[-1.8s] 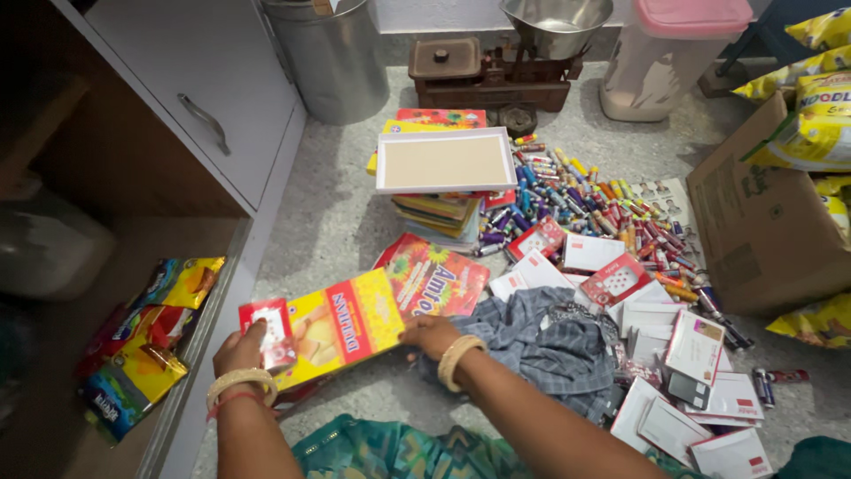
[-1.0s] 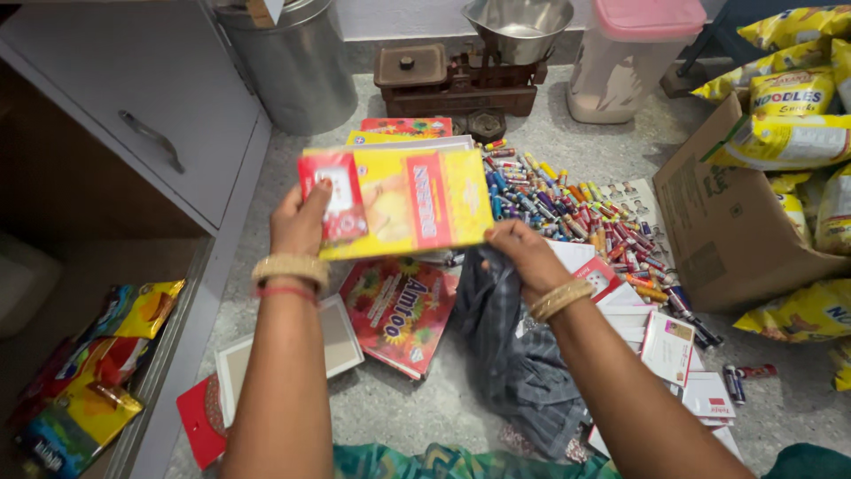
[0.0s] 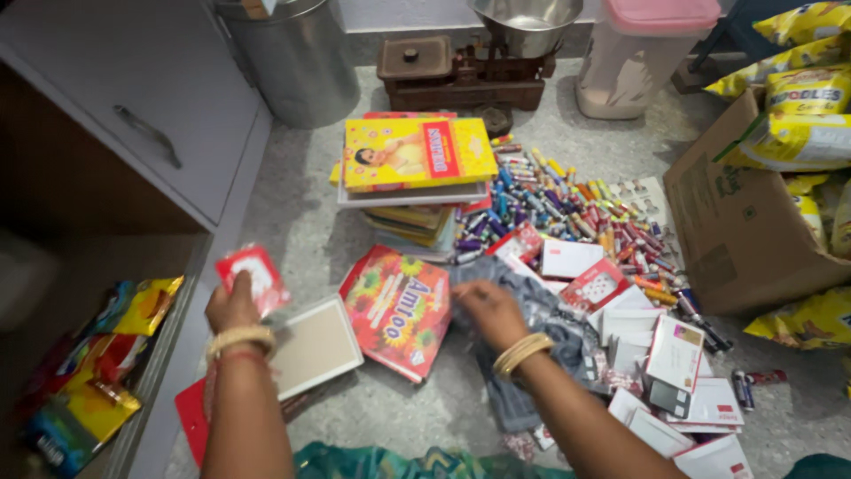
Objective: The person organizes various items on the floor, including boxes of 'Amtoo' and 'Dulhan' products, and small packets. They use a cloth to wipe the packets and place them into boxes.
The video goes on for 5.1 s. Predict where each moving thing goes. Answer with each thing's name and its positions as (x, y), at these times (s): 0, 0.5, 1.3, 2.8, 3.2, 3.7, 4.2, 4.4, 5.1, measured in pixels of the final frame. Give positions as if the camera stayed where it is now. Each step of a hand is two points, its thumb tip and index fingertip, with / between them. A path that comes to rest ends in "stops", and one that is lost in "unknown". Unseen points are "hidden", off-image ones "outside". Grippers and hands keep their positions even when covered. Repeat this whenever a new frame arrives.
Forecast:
shallow white cardboard tray: (303, 349) (307, 348) (385, 192) (428, 180) stops
red Ratan box lid with white inside: (199, 415) (199, 415) (199, 415) (309, 369) (324, 373) (331, 310) (432, 289) (433, 283) (427, 157)
red Amtoo box: (398, 311) (398, 311) (398, 311) (425, 300) (450, 347) stops
grey checked cloth: (532, 339) (520, 346) (529, 352) (560, 343) stops
small red bindi packet: (253, 279) (266, 351) (310, 202) (247, 364) (268, 362) (255, 297) (366, 274) (355, 267) (336, 171)
left hand: (244, 273)/(248, 281) (263, 343)/(250, 353) (303, 191)/(306, 189) (237, 358)/(230, 375) (262, 356)/(259, 372) (244, 287)/(250, 288) (359, 262)/(366, 270) (346, 254)/(354, 256) (320, 162)/(324, 157)
right hand: (463, 293)/(457, 294) (377, 362)/(377, 343) (564, 288)/(573, 275) (460, 351)/(429, 327) (382, 392)/(385, 368) (407, 334)/(416, 302) (502, 302)/(507, 292) (513, 283)/(514, 273) (517, 151)/(492, 128)

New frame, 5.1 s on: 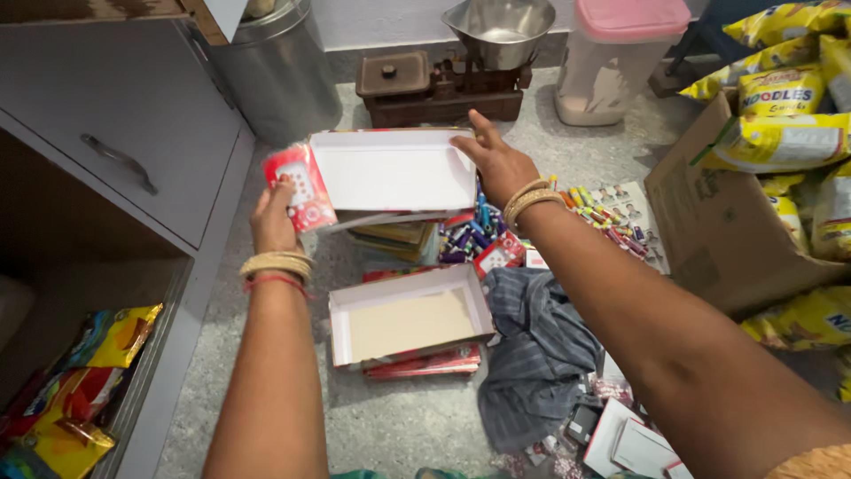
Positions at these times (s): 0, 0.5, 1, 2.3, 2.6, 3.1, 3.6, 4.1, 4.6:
red Ratan box lid with white inside: (392, 170) (389, 156) (382, 154) stops
grey checked cloth: (535, 354) (535, 354) (535, 354) (535, 354) (535, 354) (535, 354) (534, 364) (553, 367) (615, 343)
small red bindi packet: (300, 188) (312, 190) (305, 192) (337, 321) (341, 320) (335, 325) (319, 276) (491, 286) (586, 295)
left hand: (284, 180)/(287, 174) (294, 186)/(299, 178) (287, 186)/(296, 179) (321, 317)/(332, 306) (325, 318)/(337, 306) (317, 320)/(329, 309) (315, 282)/(317, 279) (490, 283)/(483, 282) (590, 305)/(589, 288)
right hand: (482, 159)/(456, 138) (476, 159)/(471, 152) (485, 160)/(482, 155) (477, 301)/(476, 296) (479, 278)/(479, 279) (484, 297)/(485, 298) (512, 311)/(524, 296) (591, 281)/(598, 278) (613, 253)/(619, 244)

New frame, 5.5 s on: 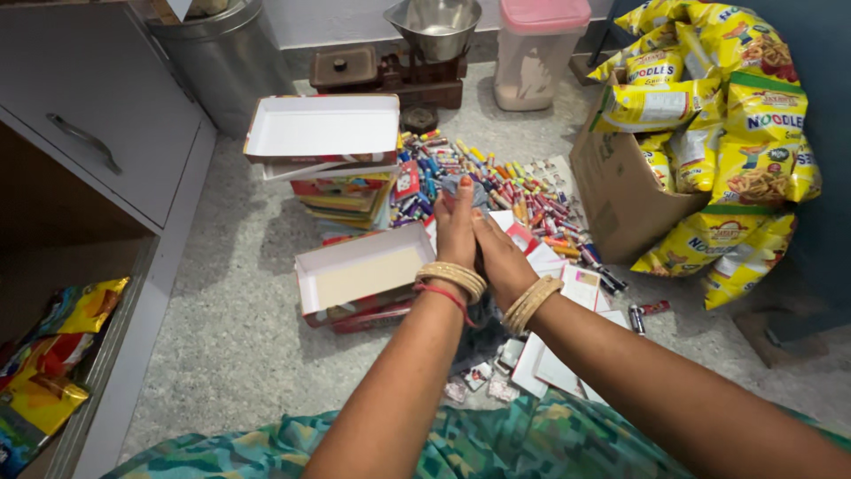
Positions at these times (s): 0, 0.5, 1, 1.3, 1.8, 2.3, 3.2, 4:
grey checked cloth: (479, 313) (471, 303) (477, 304) (490, 326) (464, 308) (460, 293) (469, 287) (463, 293)
small red bindi packet: hidden hidden (471, 212) (477, 193) (438, 182) (451, 216) (450, 204) (449, 217)
left hand: (464, 185)/(459, 185) (445, 198)/(462, 200) (455, 196)/(453, 208) (481, 211)/(458, 190) (443, 199)/(450, 188) (454, 207)/(444, 209) (422, 199)/(425, 195) (419, 210)/(423, 209)
right hand: (481, 219)/(455, 212) (464, 224)/(452, 217) (497, 205)/(476, 200) (491, 205)/(464, 208) (457, 220)/(447, 207) (470, 205)/(460, 202) (483, 216)/(475, 205) (473, 230)/(469, 219)

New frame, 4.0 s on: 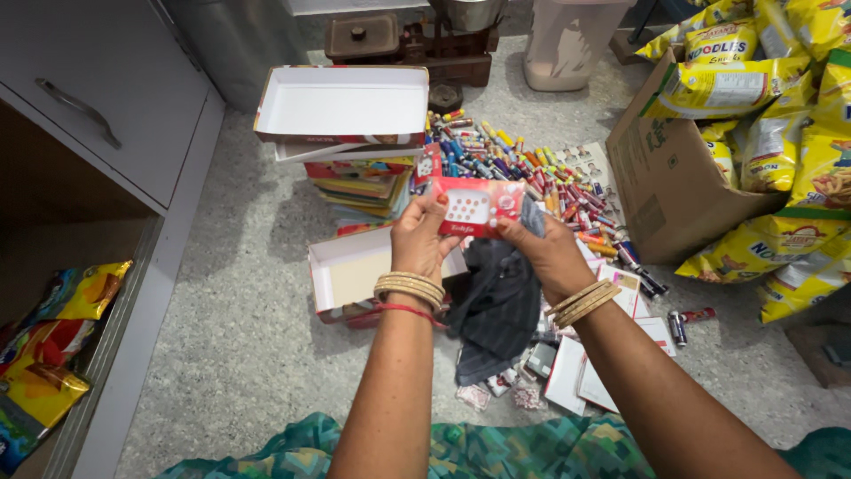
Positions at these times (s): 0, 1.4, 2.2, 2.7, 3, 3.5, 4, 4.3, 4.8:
grey checked cloth: (496, 295) (508, 280) (493, 301) (487, 301) (477, 315) stops
small red bindi packet: (476, 208) (506, 186) (458, 211) (432, 219) (432, 223) (433, 236) (443, 234) stops
left hand: (442, 200)/(446, 198) (483, 208)/(474, 197) (452, 220)/(406, 199) (424, 226)/(389, 204) (423, 228)/(397, 213) (422, 238)/(401, 221) (434, 251)/(437, 237) (443, 260)/(439, 234) (446, 265)/(440, 238)
right hand: (505, 224)/(499, 211) (544, 189)/(545, 176) (487, 228)/(481, 213) (495, 212)/(512, 188) (478, 229)/(475, 232) (458, 250)/(469, 250) (449, 262)/(463, 252) (446, 264)/(466, 243) (451, 261)/(464, 233)

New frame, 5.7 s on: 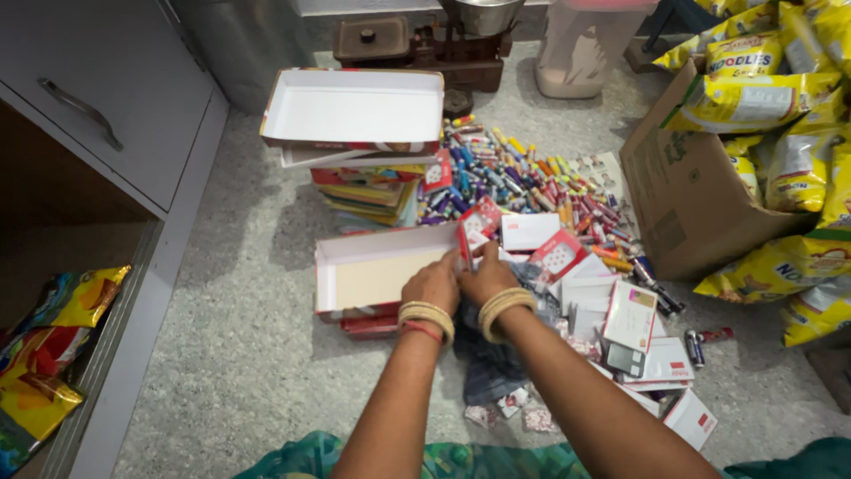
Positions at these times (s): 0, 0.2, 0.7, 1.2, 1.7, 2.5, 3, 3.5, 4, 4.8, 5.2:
grey checked cloth: (495, 343) (495, 343) (515, 337) (520, 339) (536, 309) (620, 288) (706, 345) (600, 329) (632, 390) (582, 322) (580, 305)
small red bindi packet: (557, 255) (557, 255) (557, 255) (557, 255) (557, 244) (569, 235) (512, 211) (518, 217) (531, 207) (510, 215) (501, 214)
left hand: (450, 269)/(455, 252) (453, 266)/(455, 252) (462, 269)/(456, 254) (462, 263)/(452, 252) (549, 271)/(547, 249) (563, 248)/(556, 240) (524, 221)/(527, 202) (493, 213)/(495, 210) (547, 219)/(534, 198) (509, 219)/(520, 212) (493, 210)/(496, 198)
right hand: (459, 271)/(481, 254) (461, 274)/(485, 254) (499, 281)/(506, 279) (517, 282)/(518, 281) (563, 252)/(580, 239) (593, 239)/(597, 221) (561, 233)/(544, 195) (557, 239)/(549, 212) (563, 242)/(551, 202) (543, 257)/(540, 221) (598, 238)/(604, 205)

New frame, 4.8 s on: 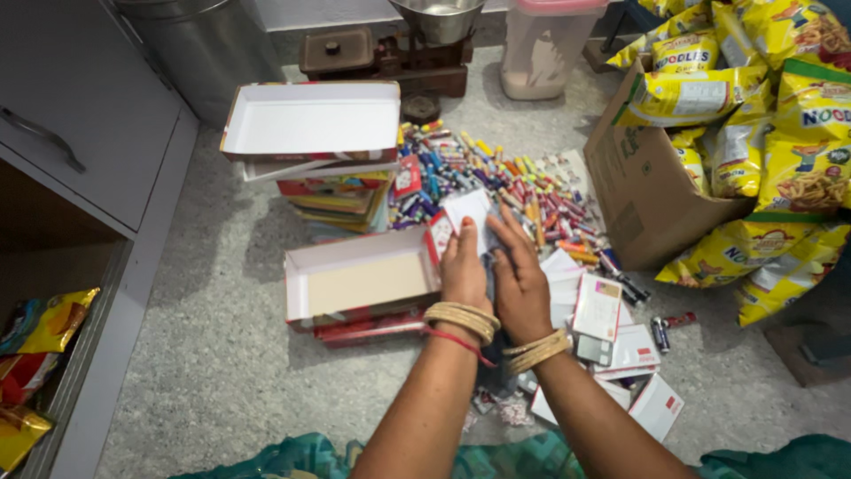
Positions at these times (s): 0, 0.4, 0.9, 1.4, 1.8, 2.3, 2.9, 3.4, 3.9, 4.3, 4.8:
grey checked cloth: (495, 313) (508, 298) (483, 330) (463, 297) (494, 317) (498, 328) (493, 324) (497, 327) (494, 333) (498, 321) (495, 306)
small red bindi packet: (468, 218) (461, 218) (465, 230) (497, 235) (514, 232) (482, 271) (481, 247) (481, 254) (462, 264) (479, 242) (470, 234)
left hand: (467, 223)/(480, 215) (451, 215)/(454, 203) (457, 227)/(450, 201) (511, 244)/(499, 219) (516, 250)/(527, 237) (489, 260)/(487, 255) (450, 239)/(448, 230) (466, 231)/(471, 228) (439, 225)/(439, 219) (440, 233)/(443, 212) (463, 236)/(464, 219)
right hand: (499, 257)/(493, 223) (550, 235)/(554, 204) (483, 253)/(473, 215) (512, 240)/(506, 212) (532, 217)/(532, 193) (513, 249)/(508, 249) (508, 244)/(509, 247) (506, 250)/(505, 243) (494, 279)/(488, 283) (522, 234)/(516, 243) (530, 222)/(531, 211)

